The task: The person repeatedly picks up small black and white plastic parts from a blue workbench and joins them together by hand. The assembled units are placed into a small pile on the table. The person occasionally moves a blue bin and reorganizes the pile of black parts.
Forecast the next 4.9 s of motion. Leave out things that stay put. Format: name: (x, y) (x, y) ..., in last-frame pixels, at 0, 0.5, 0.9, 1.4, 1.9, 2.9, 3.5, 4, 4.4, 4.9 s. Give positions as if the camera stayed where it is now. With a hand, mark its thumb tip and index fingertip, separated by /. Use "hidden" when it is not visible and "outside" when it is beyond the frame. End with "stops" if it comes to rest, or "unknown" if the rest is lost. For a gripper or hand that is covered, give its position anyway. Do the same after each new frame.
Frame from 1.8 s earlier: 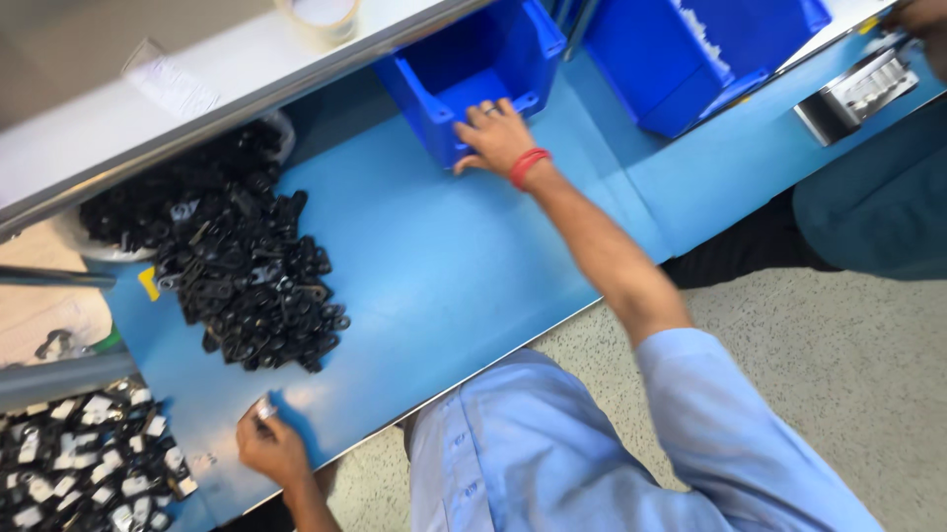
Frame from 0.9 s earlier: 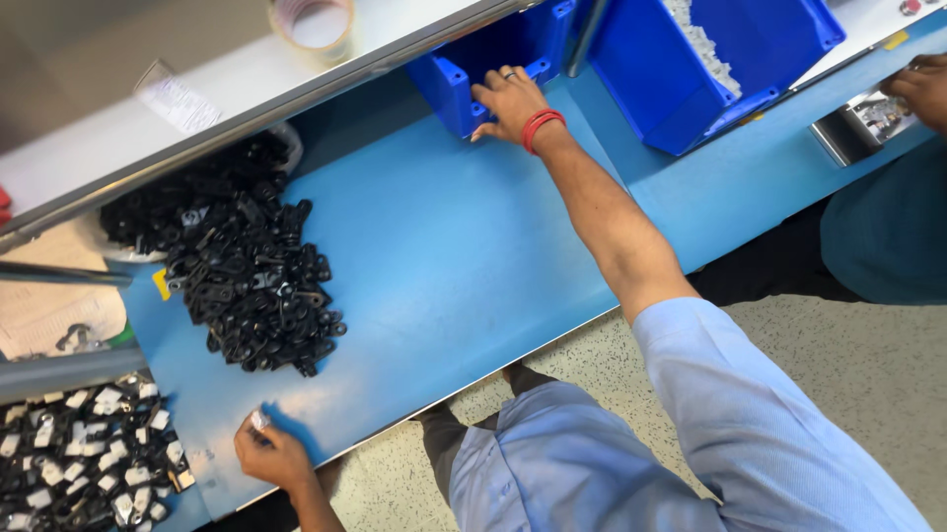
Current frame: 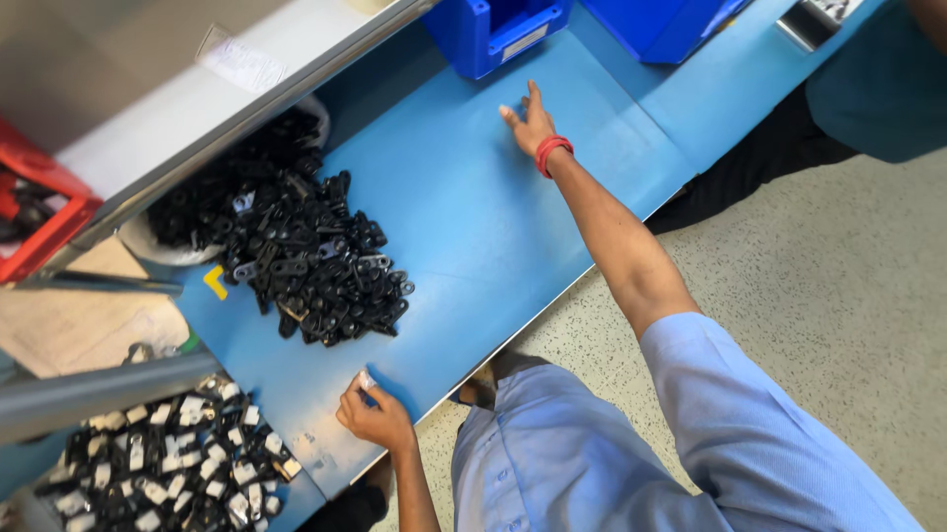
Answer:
pile of black plastic parts: (300, 244) (300, 244) (300, 244) (300, 244) (300, 244) (300, 244) (336, 279) stops
left hand: (366, 377)/(363, 374) (374, 383)/(370, 380) (375, 388)/(371, 387) (378, 385)/(376, 384) (375, 383)/(374, 381) (391, 386)/(386, 380) (373, 336)/(327, 352) (360, 380)/(334, 376) (401, 366)/(335, 374) (401, 377)/(337, 393)
right hand: (500, 109)/(534, 76) (483, 30)/(542, 23) (481, 32)/(537, 22) (487, 36)/(541, 29) (479, 37)/(522, 27) (523, 273)/(530, 282) (426, 354)/(399, 332) (427, 356)/(397, 341) (436, 317)/(416, 293) (440, 306)/(421, 294)

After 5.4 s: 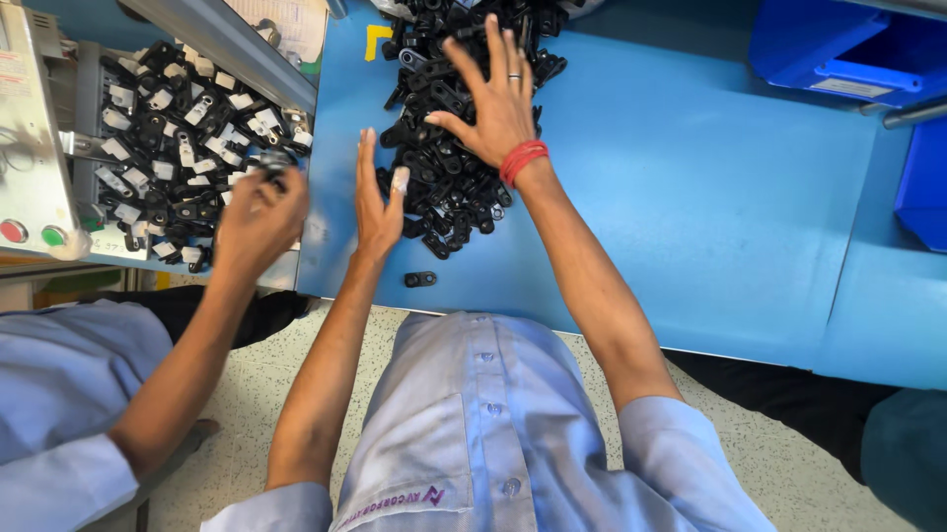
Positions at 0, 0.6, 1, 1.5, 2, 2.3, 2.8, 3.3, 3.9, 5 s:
black oval plastic part: hidden hidden (594, 126) (547, 113) (554, 127) stops
left hand: (407, 170)/(369, 130) (447, 94)/(412, 43) (390, 211)/(361, 183) (366, 110)/(354, 86) (372, 65)/(383, 49) (376, 129)/(350, 111) (390, 71)/(392, 31) (373, 83)/(363, 50) (384, 110)/(372, 77) (425, 275)/(407, 261)
right hand: (428, 119)/(450, 44) (435, 138)/(438, 66) (598, 153)/(607, 130) (561, 103)/(564, 85) (613, 262)/(615, 245) (607, 260)/(613, 245) (608, 259)/(612, 248) (607, 259)/(611, 248) (603, 260)/(606, 249) (553, 130)/(571, 114)

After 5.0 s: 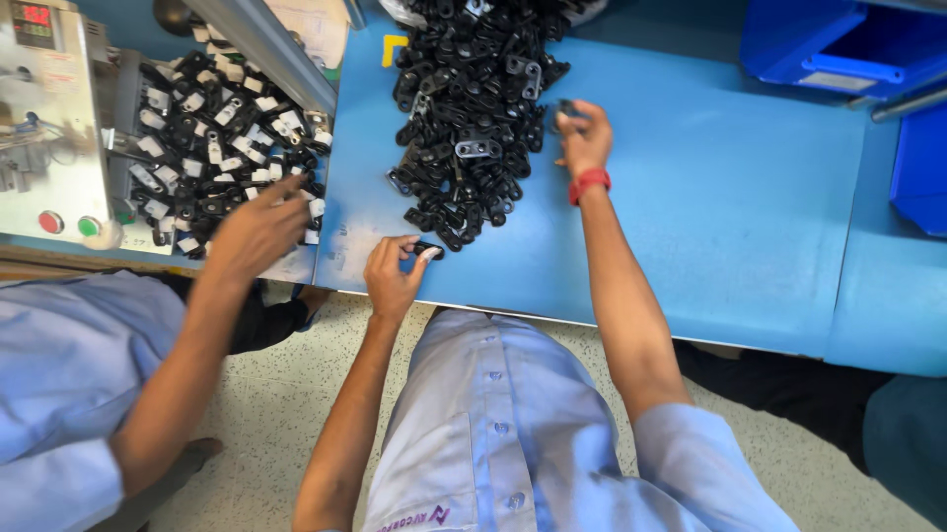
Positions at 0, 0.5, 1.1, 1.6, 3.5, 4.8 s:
black oval plastic part: (428, 250) (427, 246) (418, 229) (417, 227) (405, 227) (392, 227)
left hand: (432, 253)/(416, 238) (430, 247)/(415, 234) (412, 230)/(403, 213) (419, 230)/(401, 217) (425, 227)/(413, 218) (416, 229)/(402, 207)
right hand: (559, 116)/(576, 101) (582, 84)/(585, 81) (636, 260)/(643, 255) (638, 254)/(641, 246) outside (627, 248)/(709, 260)

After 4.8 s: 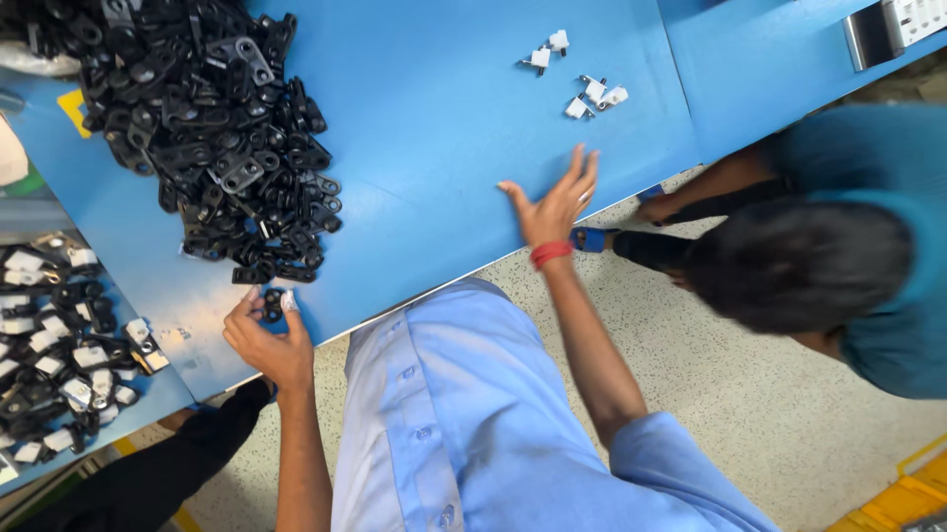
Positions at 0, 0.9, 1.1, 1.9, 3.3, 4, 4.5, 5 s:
black oval plastic part: (272, 304) (274, 309) (258, 311) (338, 265) (347, 254) (358, 263) (363, 262) (361, 253)
small white plastic part: hidden (388, 190) (388, 190) (340, 265) (363, 247) (378, 258) (391, 259) (388, 252)
bunch of small white plastic parts: (579, 78) (426, 212) (418, 215) (416, 185) stops
left hand: (288, 298)/(256, 290) (283, 303)/(254, 292) (268, 309)/(247, 298) (329, 281)/(314, 247) (354, 268)/(334, 252) (347, 278)/(359, 260) (337, 266)/(358, 258) (341, 261)/(356, 254)
right hand: (501, 179)/(581, 144) (412, 206)/(411, 191) (412, 200)/(412, 181) (349, 270)/(332, 252) (362, 259)/(343, 230) (352, 285)/(375, 246) (362, 266)/(380, 245) (366, 260)/(382, 237)

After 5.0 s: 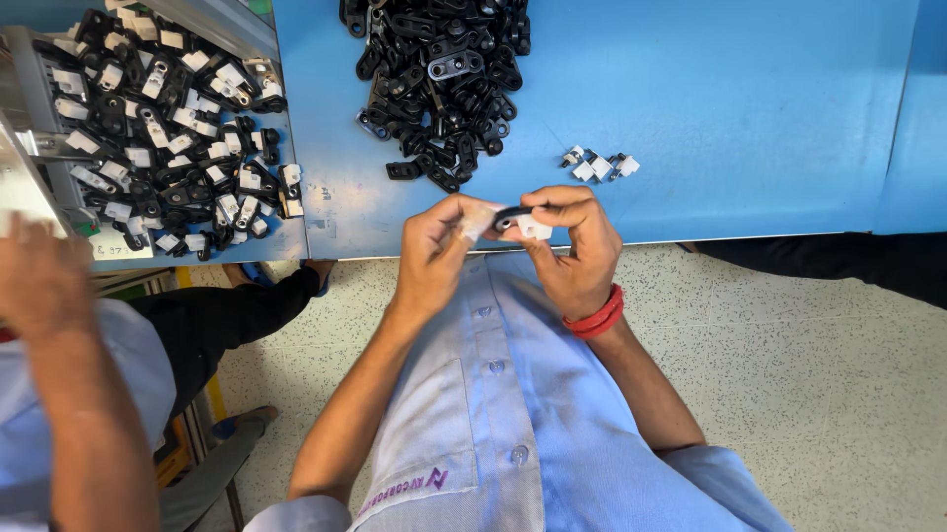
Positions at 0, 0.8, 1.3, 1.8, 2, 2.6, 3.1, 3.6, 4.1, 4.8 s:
black oval plastic part: (511, 217) (514, 239) (530, 225) (259, 156) hidden hidden hidden hidden hidden hidden
black oval plastic part: (402, 170) (402, 170) (402, 170) (402, 170) (402, 170) (427, 229) (487, 239) (480, 250) (500, 239) (526, 210)
small white plastic part: (534, 226) (523, 263) (536, 247) (271, 170) hidden hidden hidden hidden hidden hidden
small white plastic part: (583, 171) (583, 171) (583, 171) (583, 171) (555, 187) (473, 233) (500, 228) (512, 262) (503, 236) (527, 231)
bunch of small white plastic parts: (607, 164) (607, 164) (607, 164) (607, 164) (579, 168) (586, 159) stops
left hand: (486, 217)/(497, 216) (494, 248)/(507, 230) (500, 246)/(510, 204) (279, 181)/(262, 145) (284, 187)/(273, 149) (450, 245)/(440, 210) (469, 245)/(477, 232) (480, 251)/(499, 267) (489, 252)/(477, 243) (494, 233)/(498, 229)
right hand: (516, 225)/(543, 210) (506, 294)/(529, 249) (510, 273)/(544, 226) (576, 200)/(609, 169) (558, 179)/(582, 146) (481, 241)/(482, 219) (507, 240)/(515, 229) (524, 256)/(532, 266) (522, 239)/(517, 231) (505, 243)/(530, 212)

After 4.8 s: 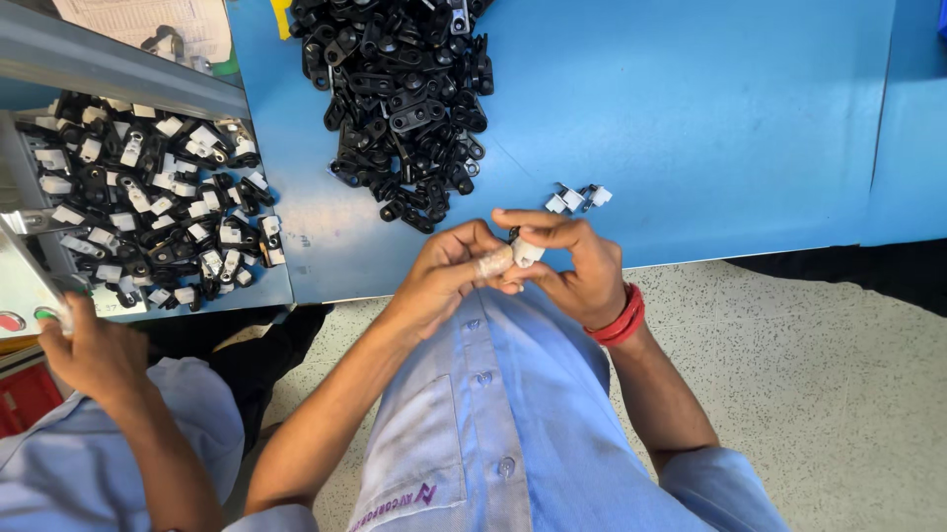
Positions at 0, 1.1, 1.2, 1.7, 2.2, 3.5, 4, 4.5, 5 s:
black oval plastic part: (518, 241) (498, 233) (502, 231) (484, 255) (494, 247) hidden hidden hidden hidden
black oval plastic part: hidden hidden hidden hidden hidden hidden (355, 185) (488, 239) (470, 272)
small white plastic part: (527, 253) (530, 236) (534, 236) (500, 273) (508, 266) hidden hidden hidden hidden
small white plastic part: (556, 204) (556, 204) (556, 204) (556, 204) (556, 204) (559, 196) (546, 211) (481, 223) (465, 267)
left hand: (498, 252)/(503, 248) (473, 230)/(490, 229) (473, 234)/(489, 231) (472, 238)/(478, 241) (472, 251)/(487, 232) (316, 192)/(298, 159) (346, 190)/(343, 173) (471, 247)/(469, 213) (464, 259)/(474, 265)
right hand: (509, 262)/(532, 231) (507, 237)/(532, 220) (507, 238)/(538, 222) (484, 296)/(494, 253) (491, 292)/(510, 250) (559, 215)/(563, 185) (545, 216)/(544, 200) (489, 230)/(488, 210) (503, 260)/(488, 251)

